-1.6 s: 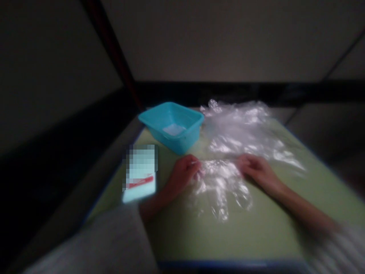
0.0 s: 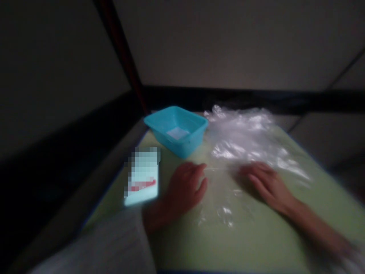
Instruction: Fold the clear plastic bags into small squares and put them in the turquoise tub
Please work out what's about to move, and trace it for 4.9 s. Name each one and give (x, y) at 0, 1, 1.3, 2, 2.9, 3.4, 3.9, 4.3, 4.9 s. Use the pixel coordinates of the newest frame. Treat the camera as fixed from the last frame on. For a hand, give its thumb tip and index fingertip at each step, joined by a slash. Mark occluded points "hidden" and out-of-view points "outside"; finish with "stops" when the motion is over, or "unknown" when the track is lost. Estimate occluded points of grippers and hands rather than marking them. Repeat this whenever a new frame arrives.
clear plastic bag: (224, 195) (219, 204) (215, 203) (218, 202) (217, 201) (219, 204) (218, 206) (219, 203) (217, 202)
left hand: (204, 178)/(206, 169) (199, 174)/(201, 167) (199, 174)/(203, 168) (202, 178)/(207, 181) (203, 179)/(206, 183) (204, 180)/(207, 184) (208, 181)/(212, 181) (206, 180)/(212, 175) (197, 168)/(200, 170)
right hand: (249, 176)/(240, 176) (250, 217)/(238, 216) (248, 214)/(234, 214) (244, 180)/(242, 179) (233, 179)/(232, 168) (240, 180)/(238, 176) (241, 197)/(241, 200) (239, 192)/(236, 189) (231, 208)/(220, 173)

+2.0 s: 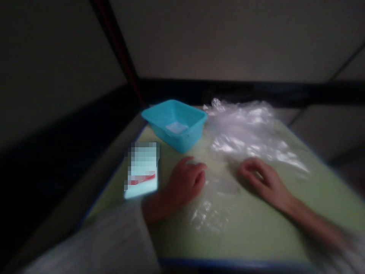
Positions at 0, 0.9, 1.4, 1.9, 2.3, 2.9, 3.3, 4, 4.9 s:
clear plastic bag: (217, 195) (216, 194) (218, 196) (216, 198) (218, 195) (216, 194) (218, 197) (222, 201) (218, 197)
left hand: (201, 172)/(206, 175) (202, 173)/(205, 176) (203, 174)/(206, 177) (207, 174)/(211, 175) (205, 173)/(211, 168) (196, 162)/(199, 164) (194, 162)/(198, 159) (216, 178)/(219, 175) (203, 182)/(198, 186)
right hand: (243, 173)/(241, 172) (232, 173)/(231, 162) (239, 173)/(237, 169) (239, 189)/(240, 192) (238, 184)/(235, 181) (230, 200)/(219, 167) (239, 190)/(229, 170) (238, 182)/(239, 192) (233, 182)/(237, 194)

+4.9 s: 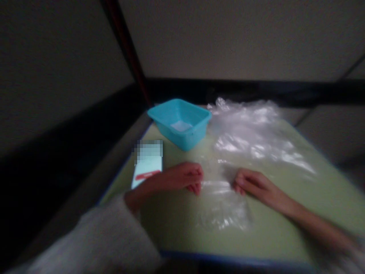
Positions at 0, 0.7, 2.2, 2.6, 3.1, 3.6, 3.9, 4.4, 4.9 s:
clear plastic bag: (221, 194) (223, 194) (223, 194) (222, 195) (222, 194) (222, 185) (221, 185) (219, 188) (224, 180)
right hand: (237, 180)/(240, 192) (256, 224)/(257, 227) (265, 221)/(254, 227) (259, 222)/(250, 228) (258, 224)/(254, 234) (266, 218)/(258, 221) (262, 212)/(251, 207) (249, 203)/(242, 205) (249, 189)/(249, 192)

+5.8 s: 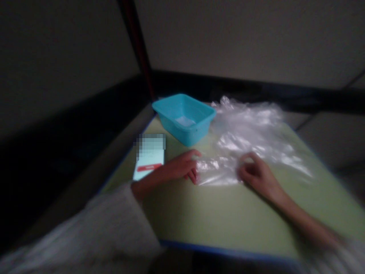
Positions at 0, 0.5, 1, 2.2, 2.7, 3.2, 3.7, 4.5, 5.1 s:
clear plastic bag: (218, 170) (220, 169) (220, 169) (220, 169) (220, 170) (217, 176) (221, 177) stops
left hand: (198, 164)/(202, 159) (200, 161)/(202, 154) (201, 177)/(203, 151) (198, 161)/(200, 150) (200, 162)/(200, 152) (207, 166)/(211, 160) (226, 201)/(227, 176) (228, 210)/(228, 176) (226, 210)/(226, 176)
right hand: (238, 170)/(243, 163) (239, 170)/(243, 163) (240, 169)/(244, 158) (222, 188)/(225, 159) unknown

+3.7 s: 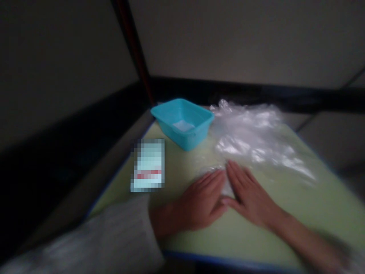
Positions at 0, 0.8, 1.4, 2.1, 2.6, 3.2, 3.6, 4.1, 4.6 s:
clear plastic bag: (221, 181) (221, 182) (221, 182) (220, 181) (220, 180) (218, 181) (219, 187) (225, 196) (222, 203)
left hand: (226, 207)/(227, 180) (229, 216)/(228, 180) (227, 216)/(227, 180) (225, 214)/(227, 180) (224, 207)/(224, 171) (214, 183)/(215, 160) (216, 185)/(216, 163) (210, 181)/(213, 169) (208, 179)/(215, 168)
right hand: (221, 199)/(225, 166) (220, 202)/(224, 168) (221, 201)/(224, 167) (227, 199)/(232, 165) (253, 175)/(243, 173) (247, 176)/(240, 173) (245, 177)/(239, 173) (246, 182)/(237, 170) (241, 186)/(226, 172)

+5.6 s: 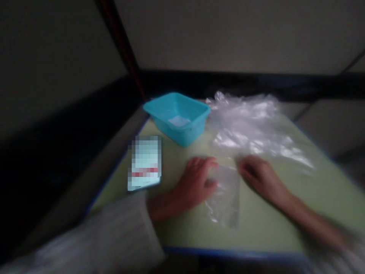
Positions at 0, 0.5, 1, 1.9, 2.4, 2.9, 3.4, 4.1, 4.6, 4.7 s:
clear plastic bag: (223, 194) (223, 194) (223, 194) (226, 188) (225, 183) (225, 186) (225, 194) (223, 194) (227, 199) (227, 199)
left hand: (212, 182)/(218, 167) (211, 183)/(217, 167) (211, 185)/(217, 166) (212, 177)/(211, 153) (211, 175)/(211, 154) (210, 180)/(215, 158) (208, 179)/(215, 180) (203, 173)/(212, 180) (233, 220)/(239, 189) (232, 224)/(236, 189)
right hand: (241, 169)/(241, 174) (239, 169)/(243, 175) (239, 170)/(243, 176) (242, 162)/(246, 161) (234, 181)/(234, 152) (235, 179)/(232, 159) (237, 185)/(235, 192) (245, 194)/(233, 200) (246, 192)/(237, 199) (244, 192)/(236, 200)

